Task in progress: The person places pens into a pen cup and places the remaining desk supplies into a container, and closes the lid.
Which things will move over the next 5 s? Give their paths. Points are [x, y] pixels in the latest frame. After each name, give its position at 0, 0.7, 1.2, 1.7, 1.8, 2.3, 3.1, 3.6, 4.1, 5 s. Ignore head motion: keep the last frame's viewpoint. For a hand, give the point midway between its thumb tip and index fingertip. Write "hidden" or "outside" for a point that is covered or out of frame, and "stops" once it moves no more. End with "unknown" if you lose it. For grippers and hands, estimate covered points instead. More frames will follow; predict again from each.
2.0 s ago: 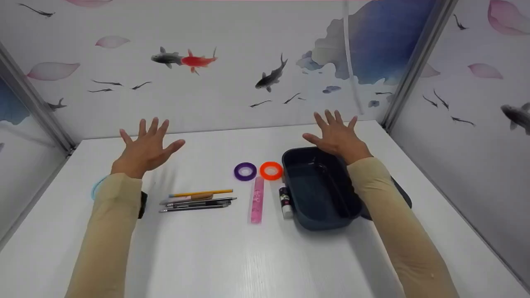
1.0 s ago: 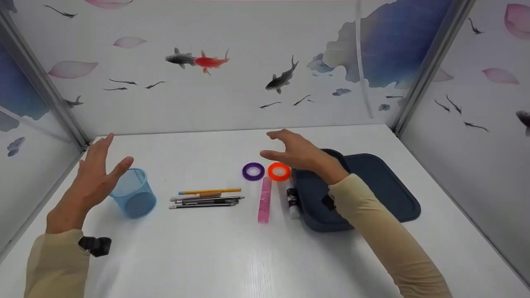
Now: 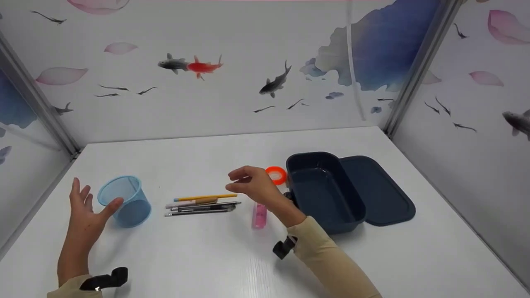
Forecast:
black pencil: [198, 213] [198, 213] [198, 213] [198, 213] [198, 213] [198, 216] [208, 220] [204, 209] [201, 203] [209, 202]
left hand: [104, 190] [118, 198] [124, 199] unknown
right hand: [232, 182] [228, 199] [230, 205] [229, 208] [228, 208] [228, 213] [233, 224] [229, 207] [226, 195] [231, 180]

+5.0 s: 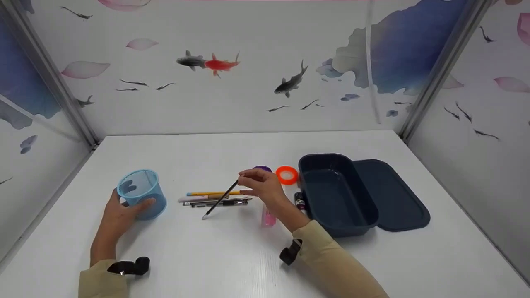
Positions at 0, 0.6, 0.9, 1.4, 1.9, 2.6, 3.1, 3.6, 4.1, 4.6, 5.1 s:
black pencil: [222, 198] [235, 203] [228, 202] [209, 190] [189, 185] [161, 159] [148, 161] [153, 175] [154, 183] stops
right hand: [244, 178] [240, 171] [231, 167] [210, 157] [193, 151] [171, 128] [164, 137] [170, 151] [173, 164] [171, 175] [187, 176]

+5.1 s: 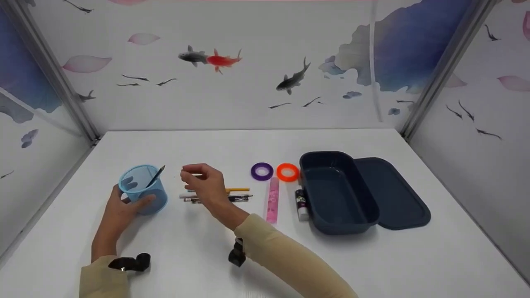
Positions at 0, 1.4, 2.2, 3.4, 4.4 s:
clear pen with black grip: [231, 199] [231, 199] [231, 199] [224, 200] [217, 198]
right hand: [188, 172] [245, 189] [246, 197] [246, 202] [230, 177]

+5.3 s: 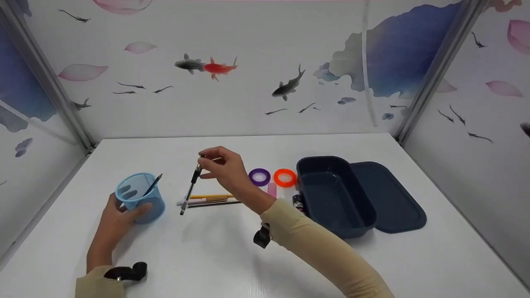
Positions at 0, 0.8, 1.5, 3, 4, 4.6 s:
clear pen with black grip: [191, 186] [164, 170] [153, 157] [152, 186] stops
right hand: [204, 160] [182, 139] [169, 134] [164, 163] [189, 177] [209, 182]

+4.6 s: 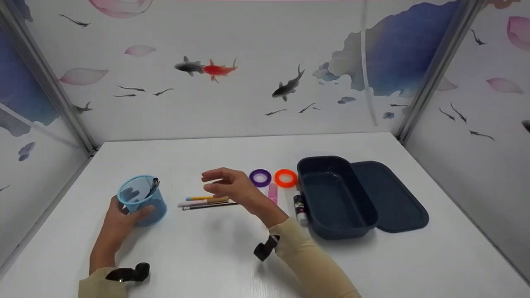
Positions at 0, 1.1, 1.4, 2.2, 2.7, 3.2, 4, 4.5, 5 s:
right hand: [209, 183] [230, 191] [235, 192] [239, 198] [241, 203] [243, 205] [243, 202] [243, 201] [242, 196]

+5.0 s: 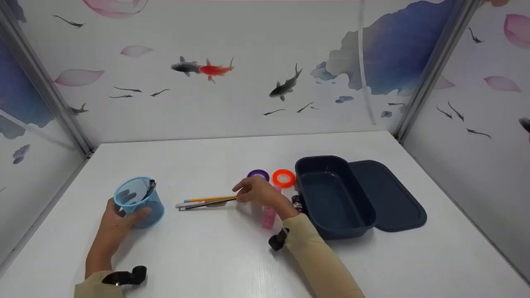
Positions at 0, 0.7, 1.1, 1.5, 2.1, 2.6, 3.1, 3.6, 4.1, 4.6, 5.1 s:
black pencil: [212, 203] [218, 193] [220, 196] [218, 196] [214, 196] [204, 199] [196, 183] [183, 176] [174, 163] [164, 154] [156, 165]
right hand: [240, 197] [235, 170] [233, 169] [228, 173] [223, 177] [215, 174] [210, 162] [193, 151] [181, 139] [173, 133] [165, 147]

